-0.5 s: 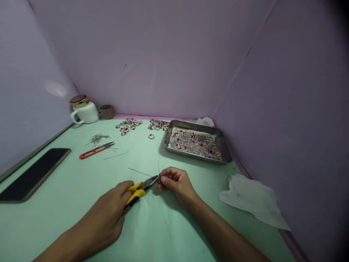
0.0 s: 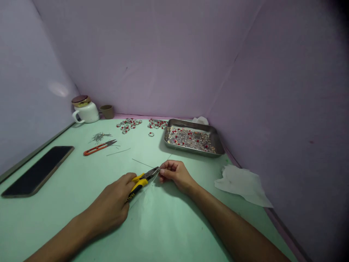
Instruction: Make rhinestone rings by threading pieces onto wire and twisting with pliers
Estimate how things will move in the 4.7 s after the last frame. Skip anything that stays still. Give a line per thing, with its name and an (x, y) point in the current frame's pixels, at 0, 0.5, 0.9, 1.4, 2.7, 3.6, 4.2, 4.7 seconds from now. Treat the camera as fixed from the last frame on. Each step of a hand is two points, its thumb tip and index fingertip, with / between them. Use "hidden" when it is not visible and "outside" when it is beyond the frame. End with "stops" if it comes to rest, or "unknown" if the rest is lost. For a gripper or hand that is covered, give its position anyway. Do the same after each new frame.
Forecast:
thin wire with rhinestone ring: (159, 170) (158, 168) (158, 168) (160, 169) (164, 164) (158, 171) (158, 170) (161, 169)
left hand: (125, 199)/(143, 188) (124, 202)/(144, 186) (124, 206)/(143, 190) (122, 210)/(144, 188) (127, 205)/(136, 200) (116, 214)/(136, 189) (127, 213)/(136, 204) (125, 212)/(139, 197)
right hand: (159, 172)/(161, 171) (160, 168)/(160, 170) (159, 168)/(160, 169) (160, 170)/(161, 172) (164, 163)/(165, 167) (159, 171)/(157, 174) stops

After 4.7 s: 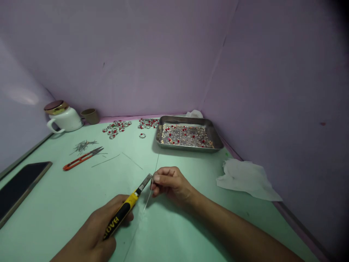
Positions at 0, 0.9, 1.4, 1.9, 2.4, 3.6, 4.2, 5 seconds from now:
thin wire with rhinestone ring: (153, 178) (154, 179) (151, 180) (151, 183) (152, 178) (153, 183) (153, 185) (151, 186)
left hand: (111, 242)/(130, 216) (116, 235)/(139, 200) (116, 230)/(133, 216) unknown
right hand: (153, 179)/(153, 183) (153, 179)/(155, 183) (150, 181)/(152, 185) (151, 185)/(152, 188) (151, 179)/(153, 183) (156, 184)/(155, 188) (156, 188)/(157, 192) (152, 189)/(152, 194)

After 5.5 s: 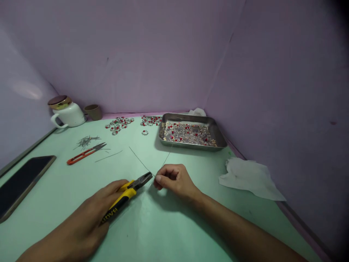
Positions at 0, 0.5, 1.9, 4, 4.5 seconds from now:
yellow and black pliers: (126, 193) (124, 193) (127, 193) hidden (127, 204)
right hand: (157, 180)/(156, 184) (155, 182)/(156, 186) (156, 178)/(153, 182) (157, 178)/(150, 175) (149, 178)/(150, 183)

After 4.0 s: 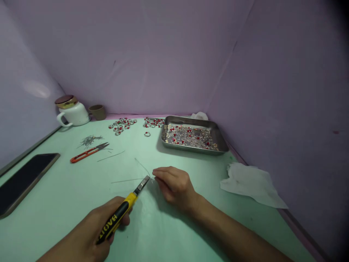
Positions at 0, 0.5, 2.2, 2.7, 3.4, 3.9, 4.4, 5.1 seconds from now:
yellow and black pliers: hidden (129, 204) hidden hidden hidden (129, 203) (131, 203) (103, 174)
thin wire with rhinestone ring: (152, 178) (151, 181) (157, 176) (155, 179) (153, 184) (154, 184) (154, 181) (161, 179)
right hand: (159, 180)/(152, 176) (152, 179)/(152, 184) (162, 180)/(159, 186) (160, 182)/(155, 187) (153, 185)/(154, 190) (154, 183)/(154, 190) (155, 181)/(153, 188) (159, 178)/(162, 184)

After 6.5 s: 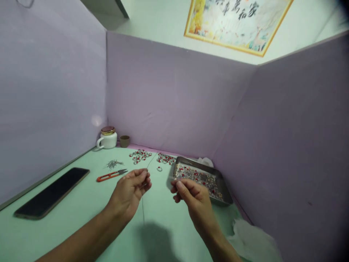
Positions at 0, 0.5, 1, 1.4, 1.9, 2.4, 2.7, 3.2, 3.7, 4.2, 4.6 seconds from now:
thin wire with rhinestone ring: (147, 172) (153, 186) (158, 199) (156, 205) (160, 208) (161, 211) (163, 209) (159, 206) (164, 210) (163, 207) (161, 204)
right hand: (177, 182)/(171, 185) (162, 201)/(163, 190) (162, 195)/(158, 192) (161, 198)/(157, 197) (160, 200)/(160, 199) (165, 195)/(163, 196) (166, 193)/(164, 193) (161, 197)/(157, 199) (161, 196)/(160, 200) (167, 190)/(163, 190) (162, 196)/(161, 198)

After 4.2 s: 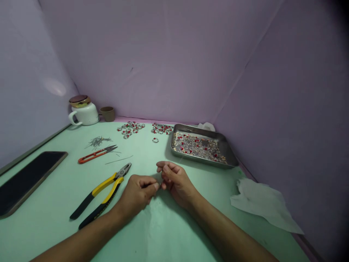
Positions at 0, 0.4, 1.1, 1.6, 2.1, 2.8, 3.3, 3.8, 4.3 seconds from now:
thin wire with rhinestone ring: (160, 184) (157, 181) (157, 179) (156, 180) (143, 177) (163, 186) (161, 183) (159, 182) (157, 180)
left hand: (159, 184)/(159, 195) (160, 181)/(159, 191) (159, 183)/(159, 193) (159, 181)/(153, 194) (151, 191)/(154, 196) (162, 193)/(166, 197) (165, 190)/(164, 194) (163, 189)/(161, 196) (157, 180)/(154, 190)
right hand: (163, 166)/(159, 166) (157, 172)/(157, 174) (157, 173)/(158, 175) (161, 172)/(161, 171) (147, 187)/(137, 179) (162, 173)/(164, 178) (162, 174)/(162, 179) (160, 176)/(160, 178) (169, 168)/(162, 172)

